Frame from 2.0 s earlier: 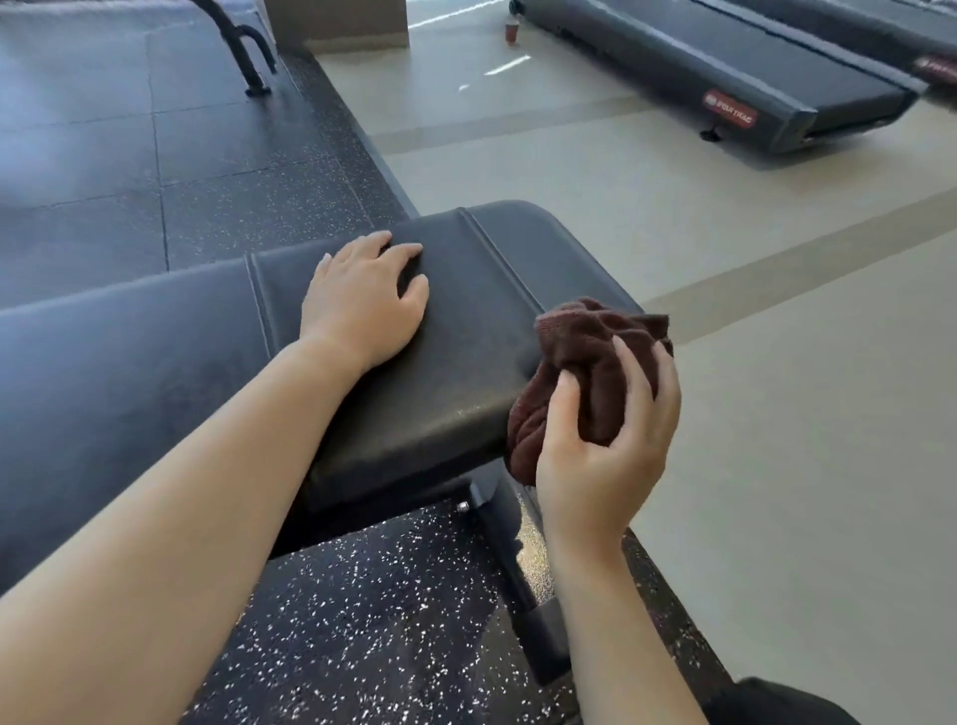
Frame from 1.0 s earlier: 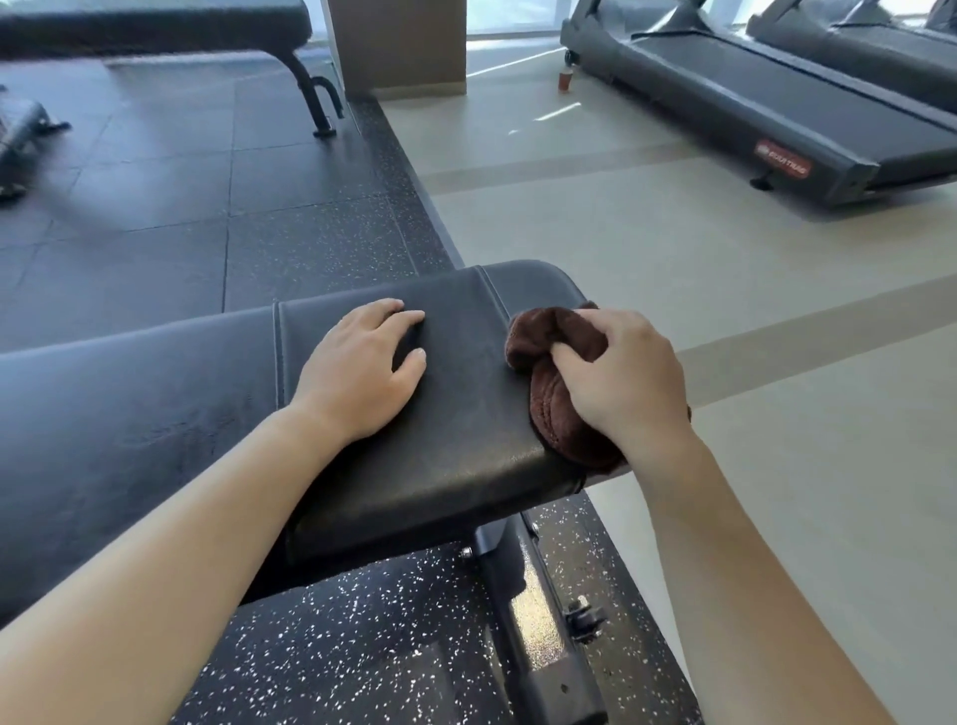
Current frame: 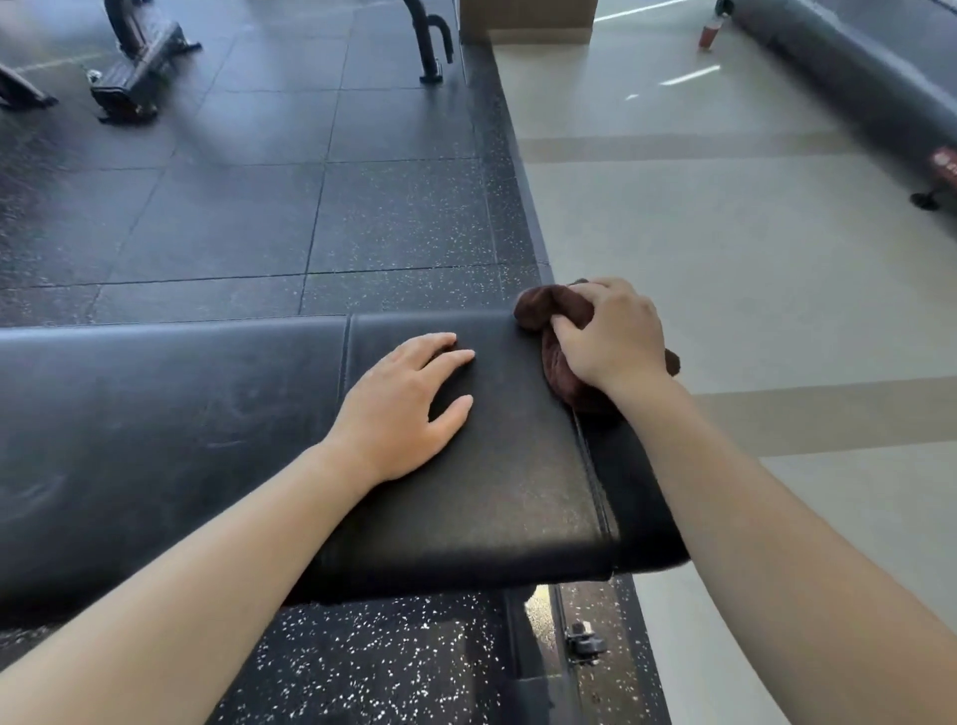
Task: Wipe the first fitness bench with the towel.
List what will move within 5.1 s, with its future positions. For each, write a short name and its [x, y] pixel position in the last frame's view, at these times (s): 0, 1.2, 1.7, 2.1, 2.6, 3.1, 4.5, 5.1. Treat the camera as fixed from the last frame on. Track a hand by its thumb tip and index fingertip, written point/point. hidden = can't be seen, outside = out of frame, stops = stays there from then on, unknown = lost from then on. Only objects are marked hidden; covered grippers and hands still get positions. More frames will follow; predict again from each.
brown towel: [574, 344] [469, 307] [379, 308] [347, 314] [250, 319] [147, 322] outside outside
left hand: [465, 395]/[467, 350] [371, 339]/[387, 320] [207, 338]/[220, 339] [195, 333]/[212, 337] [66, 346]/[84, 350] outside/[31, 346] outside outside
right hand: [555, 311]/[560, 292] [446, 293]/[459, 292] [360, 303]/[379, 297] [324, 294]/[347, 299] [232, 302]/[259, 305] [125, 307]/[157, 308] outside outside

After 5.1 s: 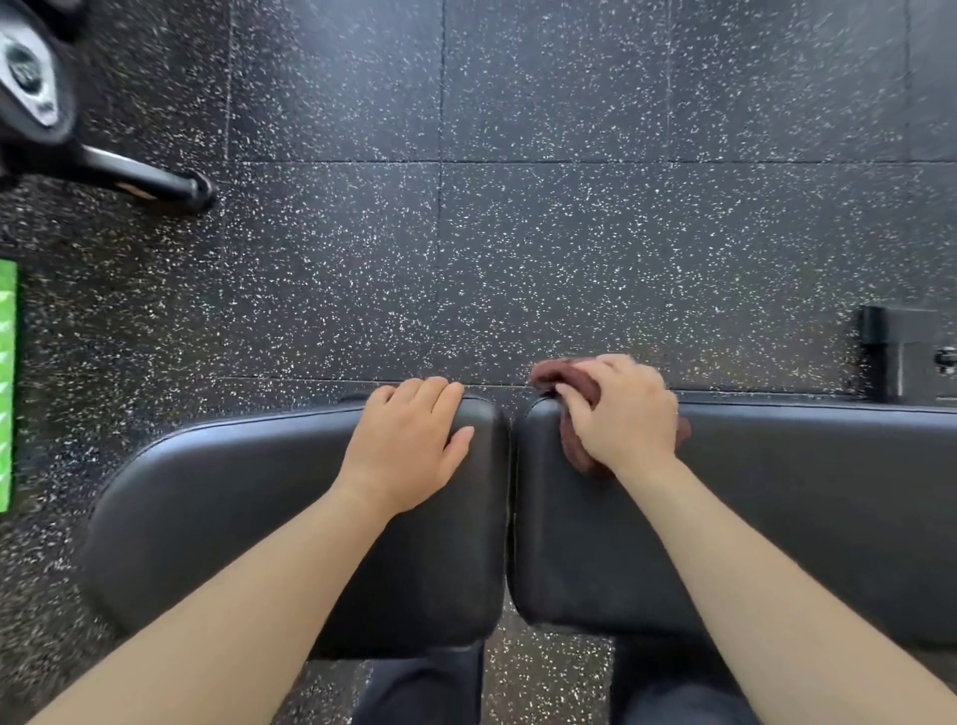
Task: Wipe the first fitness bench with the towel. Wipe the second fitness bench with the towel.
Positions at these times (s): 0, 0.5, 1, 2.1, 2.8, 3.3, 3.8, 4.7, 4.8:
brown towel: [583, 404] [572, 401] [445, 413] [235, 443] [283, 465] [278, 483] outside hidden hidden
left hand: [463, 428]/[445, 398] [461, 426]/[447, 394] [309, 444]/[302, 413] [174, 463]/[178, 424] [175, 457]/[179, 425] [172, 461]/[174, 423] outside unknown
right hand: [565, 385]/[575, 372] [557, 386]/[566, 374] [424, 381]/[433, 375] [196, 410]/[227, 392] [269, 458]/[292, 422] [256, 489]/[271, 444] outside unknown

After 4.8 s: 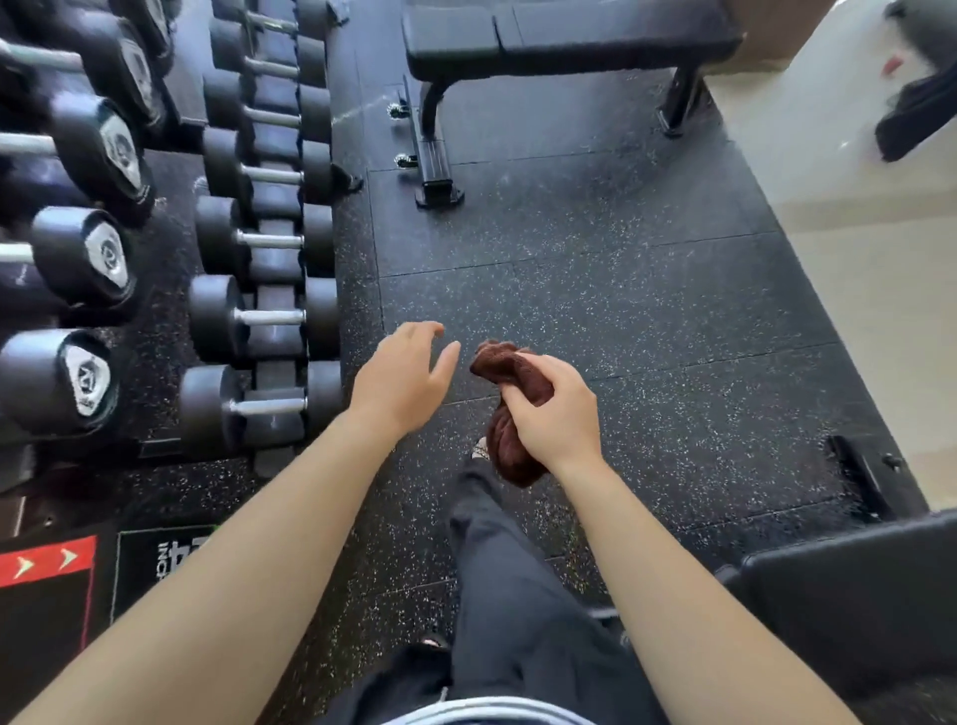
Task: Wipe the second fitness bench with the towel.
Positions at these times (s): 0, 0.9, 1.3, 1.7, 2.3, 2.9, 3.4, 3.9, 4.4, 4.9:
brown towel: [516, 404] outside outside outside [454, 33] [455, 36] [457, 38] [451, 33] [427, 31] [417, 31]
left hand: [454, 345]/[439, 327] outside outside outside [427, 27]/[421, 21] [426, 31]/[420, 18] [426, 30]/[421, 17] [421, 30]/[417, 20] [396, 46]/[392, 41] [391, 57]/[386, 57]
right hand: [502, 384]/[505, 359] outside outside outside [446, 30]/[447, 22] [446, 31]/[448, 25] [448, 36]/[449, 30] [441, 28]/[443, 23] [417, 24]/[418, 20] [409, 22]/[409, 18]

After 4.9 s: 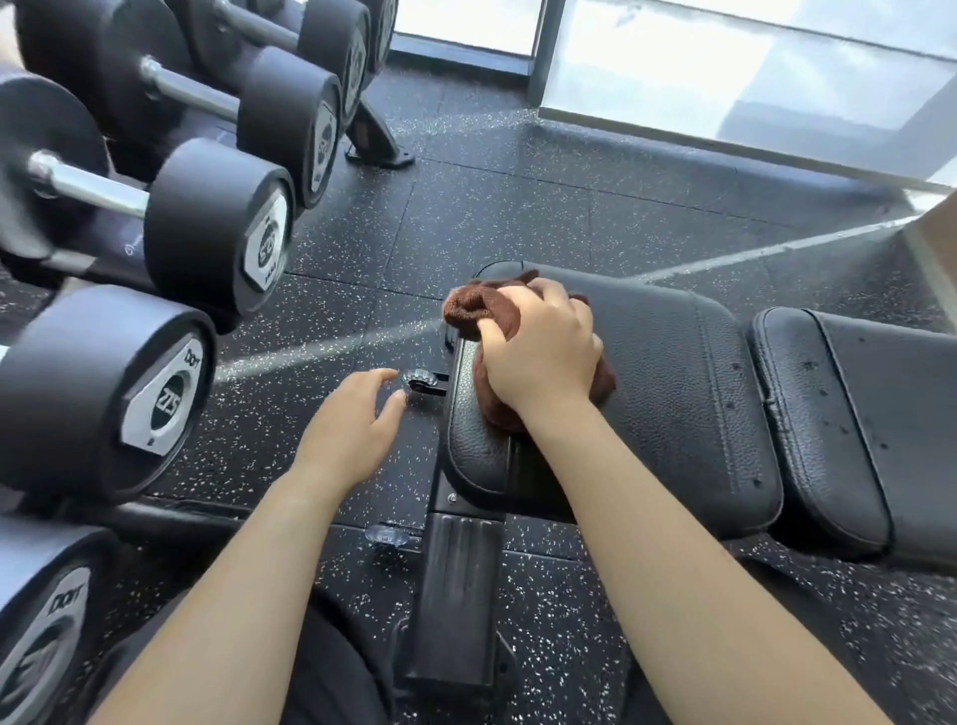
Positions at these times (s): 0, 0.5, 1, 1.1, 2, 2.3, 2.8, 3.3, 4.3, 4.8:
brown towel: [508, 344] [493, 356] [624, 403] [635, 402] [691, 341] [697, 402] [673, 316] [672, 322] [614, 305] [590, 295]
left hand: [399, 388]/[393, 366] [374, 390]/[373, 371] [499, 329]/[492, 301] [538, 321]/[522, 285] [582, 318]/[562, 274] [581, 316]/[563, 275] [583, 316]/[563, 273] [565, 308]/[517, 255] [556, 308]/[508, 255] [546, 305]/[512, 259]
right hand: [485, 318]/[493, 296] [465, 322]/[473, 303] [599, 376]/[608, 348] [613, 370]/[625, 346] [677, 303]/[683, 287] [677, 386]/[681, 362] [664, 278]/[664, 267] [645, 282]/[666, 277] [583, 269]/[595, 264] [563, 261]/[571, 253]

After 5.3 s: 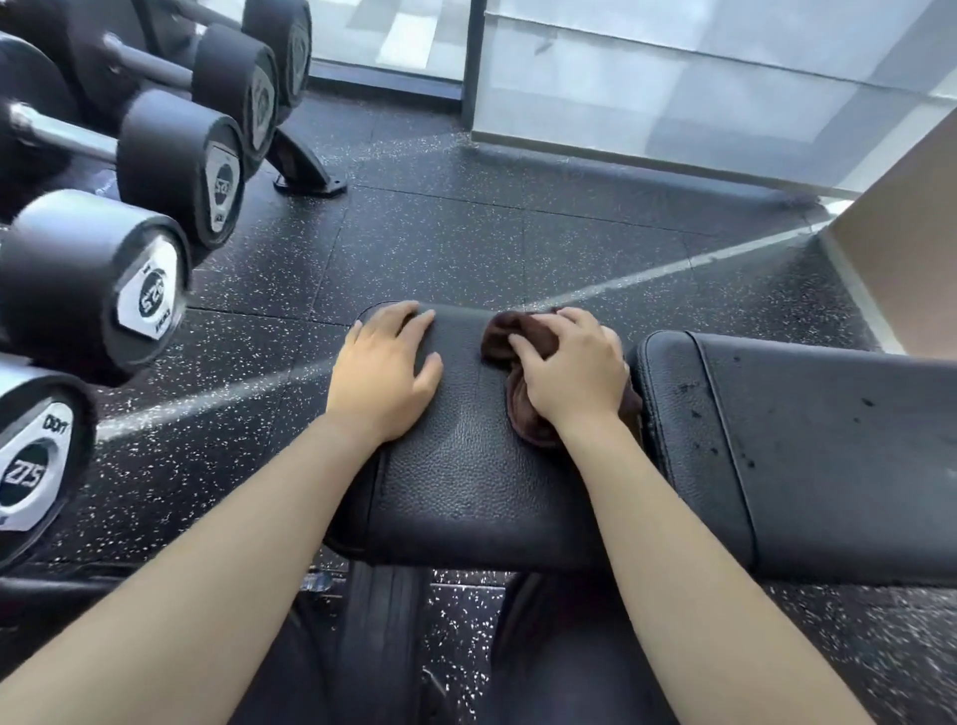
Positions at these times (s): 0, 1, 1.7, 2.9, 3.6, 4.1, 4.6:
brown towel: [538, 374] [667, 418] [688, 467] [755, 415] [802, 405] [861, 459] [930, 494]
left hand: [436, 352]/[429, 309] [580, 371]/[557, 326] [579, 370]/[557, 323] [653, 400]/[620, 360] [749, 418]/[725, 376] [747, 416]/[723, 374] [796, 423]/[787, 383]
right hand: [513, 336]/[529, 321] [649, 401]/[657, 383] [680, 427]/[690, 411] [741, 380]/[735, 363] [799, 366]/[795, 354] [854, 422]/[850, 406] [919, 464]/[916, 431]

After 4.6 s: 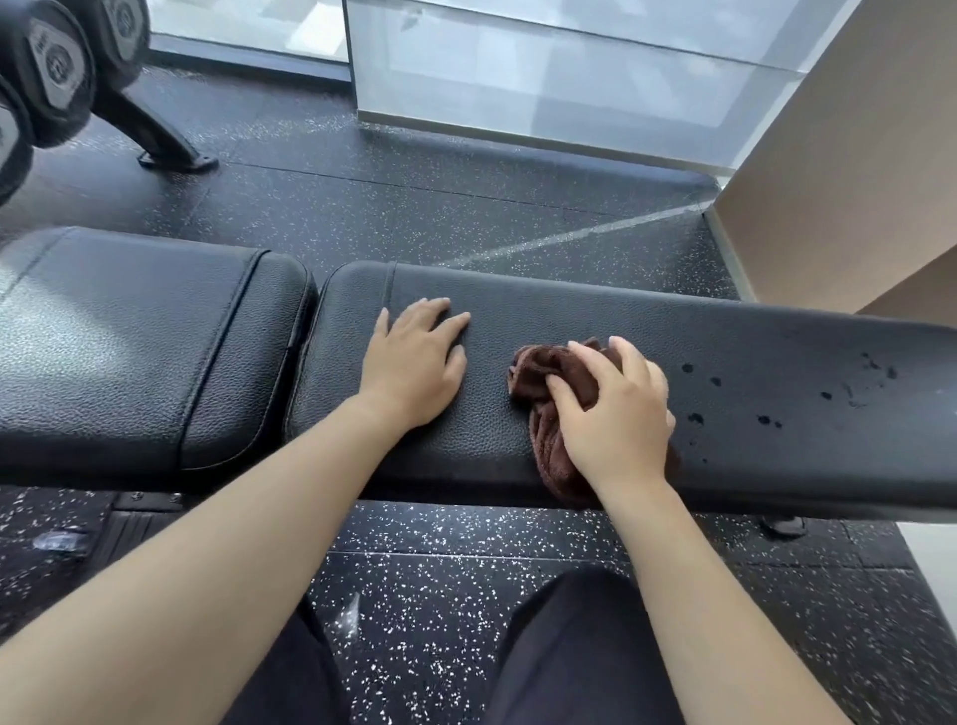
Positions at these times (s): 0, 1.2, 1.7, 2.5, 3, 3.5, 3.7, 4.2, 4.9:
brown towel: [568, 407] [556, 376] [583, 385] [649, 364] [617, 333] [744, 364] [757, 401] [751, 374] [832, 422]
left hand: [458, 343]/[464, 306] [460, 345]/[464, 307] [468, 344]/[466, 307] [562, 367]/[548, 325] [559, 367]/[545, 325] [623, 354]/[611, 316] [641, 353]/[634, 316] [665, 353]/[647, 314] [738, 367]/[711, 319]
right hand: [550, 375]/[566, 345] [524, 355]/[557, 330] [552, 365]/[566, 341] [628, 342]/[627, 322] [595, 306]/[594, 289] [726, 331]/[729, 319] [736, 377]/[739, 362] [738, 342]/[739, 328] [813, 396]/[816, 380]

